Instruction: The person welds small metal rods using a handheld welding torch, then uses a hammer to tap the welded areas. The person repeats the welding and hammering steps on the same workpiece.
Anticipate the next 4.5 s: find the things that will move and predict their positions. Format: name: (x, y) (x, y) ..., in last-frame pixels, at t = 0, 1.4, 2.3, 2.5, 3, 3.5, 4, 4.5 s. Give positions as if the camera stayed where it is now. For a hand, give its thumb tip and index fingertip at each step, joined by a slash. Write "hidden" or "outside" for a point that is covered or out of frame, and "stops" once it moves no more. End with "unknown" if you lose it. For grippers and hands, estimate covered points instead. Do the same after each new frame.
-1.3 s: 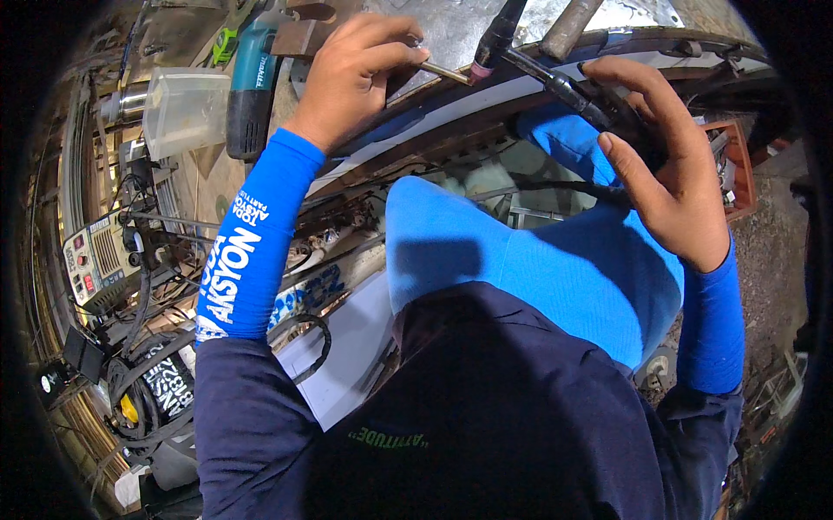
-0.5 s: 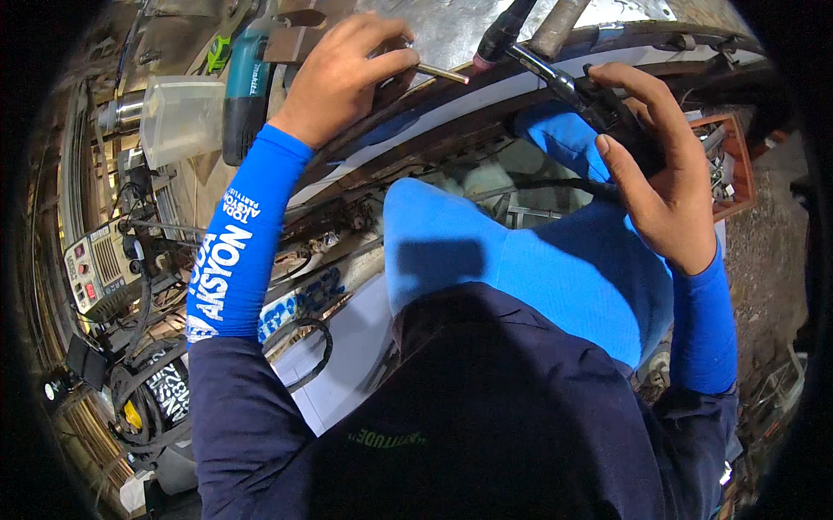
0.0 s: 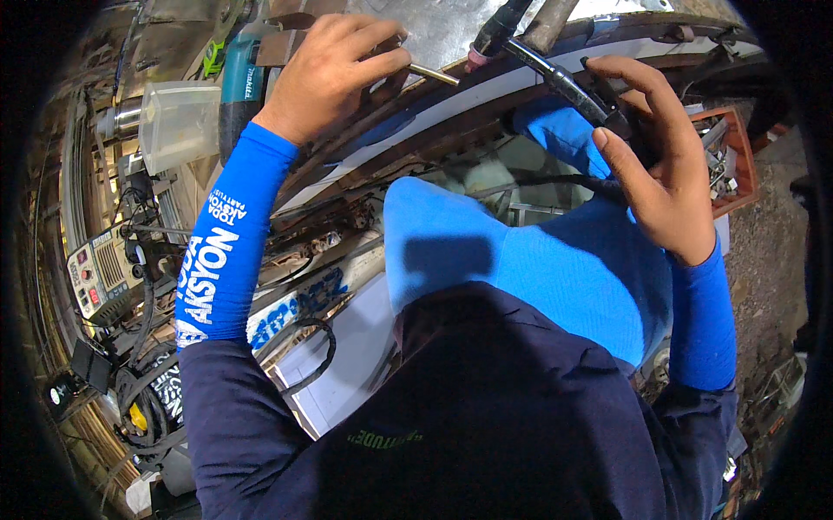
black TIG welding torch with pink nozzle: (562, 82) (580, 117) (565, 100) (598, 124) (568, 143) (568, 144) (570, 147) (586, 158)
small steel rod: (431, 73) (427, 73) (412, 67) (429, 97) (435, 111) (438, 110) (442, 111) (445, 114)
left hand: (369, 63)/(402, 54) (384, 58)/(418, 46) (374, 43)/(417, 40) (391, 67)/(436, 69) (393, 82)/(445, 82) (396, 80)/(450, 80) (403, 80)/(454, 83) (410, 83)/(456, 85)
right hand: (605, 138)/(595, 69) (606, 175)/(613, 110) (600, 161)/(605, 92) (616, 191)/(629, 132) (601, 192)/(604, 128) (606, 190)/(605, 126) (606, 198)/(610, 136) (617, 219)/(623, 150)

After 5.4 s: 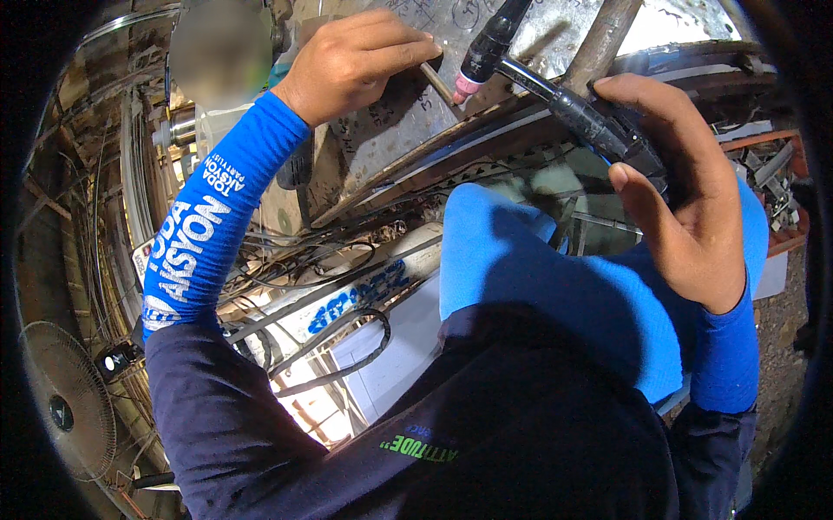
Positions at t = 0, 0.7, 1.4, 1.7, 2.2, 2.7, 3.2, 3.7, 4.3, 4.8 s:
black TIG welding torch with pink nozzle: (562, 101) (563, 102) (569, 101) (562, 105) (569, 98) (563, 105) (571, 99) (565, 110) (574, 99) (605, 104)
small steel rod: (436, 81) (437, 80) (438, 80) (437, 81) (438, 81) (439, 80) (439, 80) (439, 81) (440, 81) (458, 80)
left hand: (394, 56)/(437, 46) (395, 53)/(438, 44) (401, 53)/(438, 45) (394, 54)/(436, 46) (401, 56)/(437, 45) (398, 53)/(436, 44) (400, 53)/(442, 44) (393, 57)/(437, 43) (399, 54)/(442, 45) (407, 63)/(472, 42)
right hand: (619, 172)/(608, 89) (626, 169)/(610, 89) (625, 171)/(618, 86) (627, 173)/(612, 94) (625, 174)/(618, 88) (629, 178)/(615, 100) (633, 173)/(622, 87) (626, 180)/(609, 103) (633, 175)/(626, 91) (656, 184)/(662, 111)

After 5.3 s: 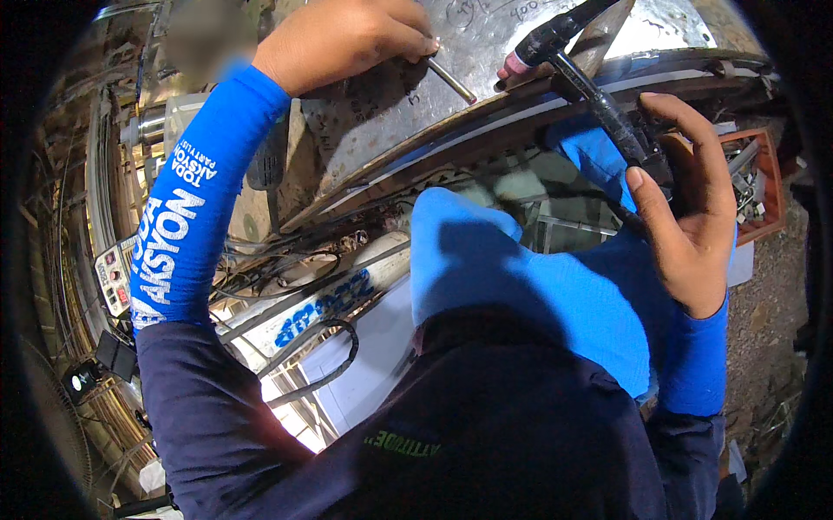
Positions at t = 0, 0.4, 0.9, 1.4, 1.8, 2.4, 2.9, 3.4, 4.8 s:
black TIG welding torch with pink nozzle: (595, 100) (585, 112) (566, 115) (563, 116) (570, 114) (561, 116) (569, 116) (563, 117) (562, 117)
left hand: (391, 50)/(433, 45) (386, 60)/(426, 45) (391, 73)/(426, 54) stops
right hand: (643, 174)/(648, 100) (629, 187)/(633, 111) (617, 182)/(610, 110) (616, 186)/(603, 114) (624, 181)/(614, 107) (618, 185)/(602, 115) stops

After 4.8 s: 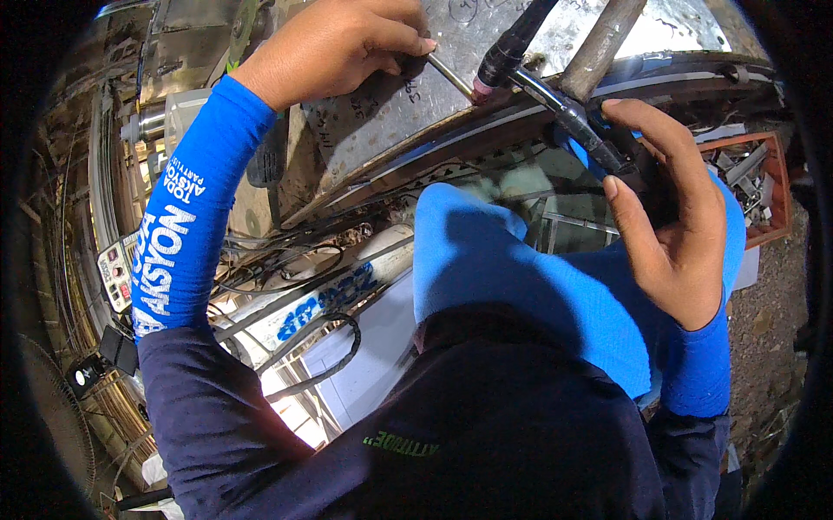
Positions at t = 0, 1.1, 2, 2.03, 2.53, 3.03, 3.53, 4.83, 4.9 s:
right hand: (624, 183)/(613, 112) (633, 168)/(614, 86) (641, 161)/(619, 80) (641, 162)/(619, 80) (636, 170)/(610, 93) (643, 171)/(616, 91) (642, 175)/(610, 99) stops

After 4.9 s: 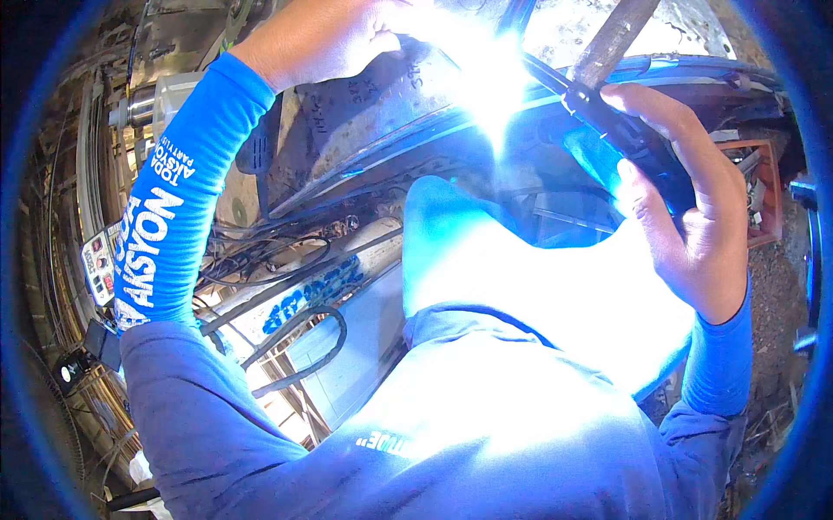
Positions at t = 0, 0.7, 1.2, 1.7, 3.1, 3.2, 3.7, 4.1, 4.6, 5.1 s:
black TIG welding torch with pink nozzle: (578, 99) (596, 88) (612, 79) (598, 93) (594, 99) (594, 99) (599, 97) (595, 104) stops
left hand: (395, 44)/(427, 38) (389, 46)/(431, 30) (399, 33)/(422, 22) (405, 41)/(434, 32) (404, 49)/(439, 37) (397, 50)/(438, 41) (406, 44)/(439, 33) stops
right hand: (642, 168)/(621, 97) (651, 165)/(645, 87) (658, 157)/(659, 76) (657, 164)/(661, 84) (657, 171)/(648, 97) (657, 169)/(646, 97) (658, 173)/(658, 95) (649, 182)/(641, 105) stops

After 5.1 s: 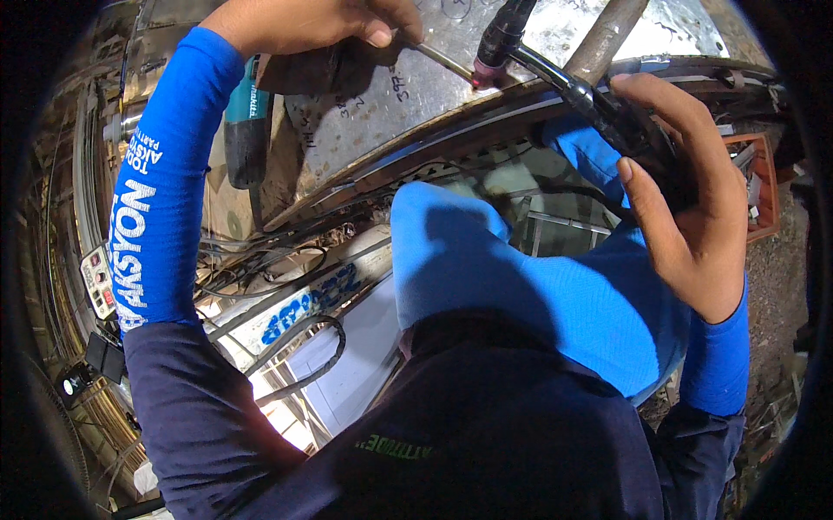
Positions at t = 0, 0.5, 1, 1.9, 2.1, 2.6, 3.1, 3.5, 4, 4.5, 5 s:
black TIG welding torch with pink nozzle: (574, 90) (576, 97) (708, 165) (695, 156) (694, 155) (692, 153) (683, 146) (684, 146) (666, 149) (667, 147) (663, 140)
small steel rod: (445, 61) (447, 62) (449, 63) (393, 69) (394, 121) (397, 136) (461, 103) outside hidden hidden hidden
left hand: (385, 42)/(411, 33) (380, 39)/(414, 29) (388, 43)/(413, 35) (375, 153)/(333, 117) (357, 233)/(292, 212) (345, 291)/(279, 272) (449, 192)/(428, 158) outside (560, 248)/(543, 251) outside outside
right hand: (640, 169)/(625, 86) (642, 173)/(622, 102) (693, 233)/(698, 177) (694, 183)/(678, 169) (699, 176)/(681, 163) (697, 172)/(680, 160) (687, 172)/(669, 159) (688, 174)/(668, 161) (668, 167)/(655, 152) (668, 164)/(658, 153) (658, 168)/(649, 143)

